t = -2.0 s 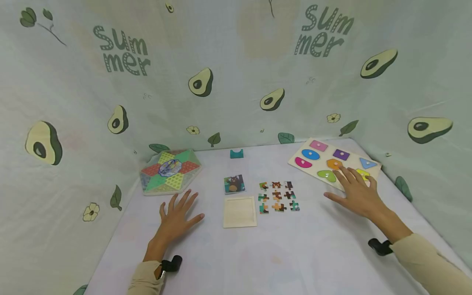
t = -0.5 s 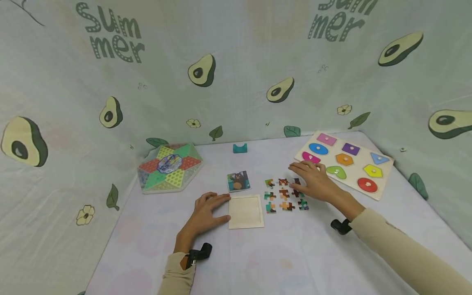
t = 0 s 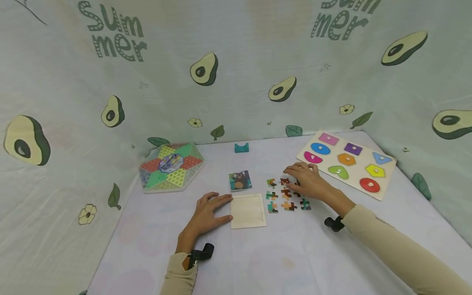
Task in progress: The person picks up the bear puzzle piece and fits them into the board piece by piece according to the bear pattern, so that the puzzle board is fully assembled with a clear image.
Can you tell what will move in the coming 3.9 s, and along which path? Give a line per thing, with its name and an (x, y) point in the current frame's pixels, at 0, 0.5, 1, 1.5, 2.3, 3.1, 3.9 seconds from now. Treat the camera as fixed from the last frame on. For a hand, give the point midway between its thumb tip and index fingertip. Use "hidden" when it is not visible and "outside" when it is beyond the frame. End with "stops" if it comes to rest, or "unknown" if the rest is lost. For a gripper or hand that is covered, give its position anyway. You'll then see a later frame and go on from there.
olive green corner jigsaw piece: (271, 182) (271, 182) (271, 182) (270, 181) (270, 179) (266, 185) (258, 192)
right hand: (287, 181) (280, 182) (276, 184) (273, 183) (273, 182) (269, 189) (259, 196)

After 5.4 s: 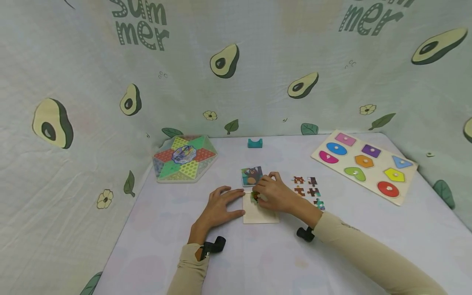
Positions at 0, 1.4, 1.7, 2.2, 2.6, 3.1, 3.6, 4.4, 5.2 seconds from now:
right hand: (257, 198) (251, 200) (252, 199) (270, 191) (289, 185) (299, 182) (303, 180) stops

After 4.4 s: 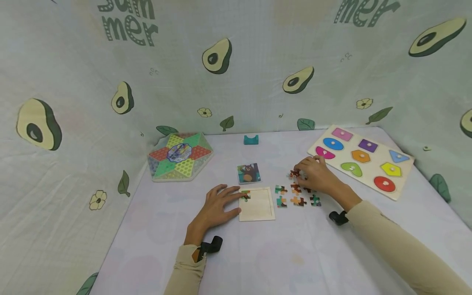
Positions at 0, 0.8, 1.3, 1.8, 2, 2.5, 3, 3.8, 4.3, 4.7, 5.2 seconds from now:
brown bear-face jigsaw piece: (295, 173) (294, 171) (290, 174) (282, 179) (281, 181) (276, 184) (269, 186) (262, 190) (259, 192) (256, 192) (255, 194)
right hand: (298, 176) (297, 175) (293, 178) (286, 183) (284, 185) (279, 188) (273, 191) (264, 194) (261, 195) stops

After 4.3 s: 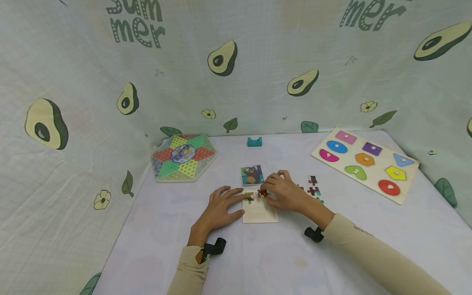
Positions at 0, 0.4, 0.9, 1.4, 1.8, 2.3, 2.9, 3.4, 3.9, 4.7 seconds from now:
right hand: (265, 197) (263, 198) (261, 198) (261, 200) (262, 199) (279, 190) (308, 180) (318, 180) stops

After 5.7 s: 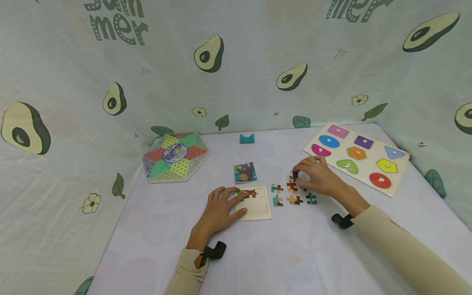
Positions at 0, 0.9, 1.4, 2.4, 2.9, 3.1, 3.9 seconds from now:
dark purple corner jigsaw piece: (294, 175) (281, 182) (276, 185) (264, 190) (260, 191) stops
right hand: (298, 178) (284, 184) (278, 188) (267, 192) (263, 194) stops

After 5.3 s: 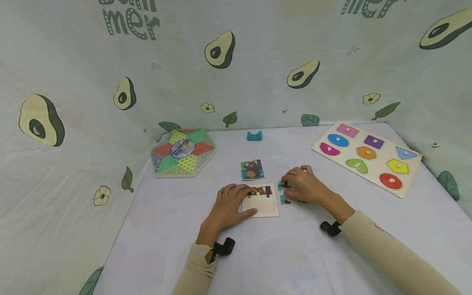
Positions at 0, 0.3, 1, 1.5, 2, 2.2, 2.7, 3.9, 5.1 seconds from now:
teal and brown edge jigsaw piece: (282, 186) (282, 184) (271, 190) (263, 194) (259, 196) (257, 196) (252, 198) (247, 198) (248, 198)
right hand: (286, 189) (284, 189) (274, 193) (266, 197) (260, 199) (258, 200) (254, 200) (252, 204) (254, 207)

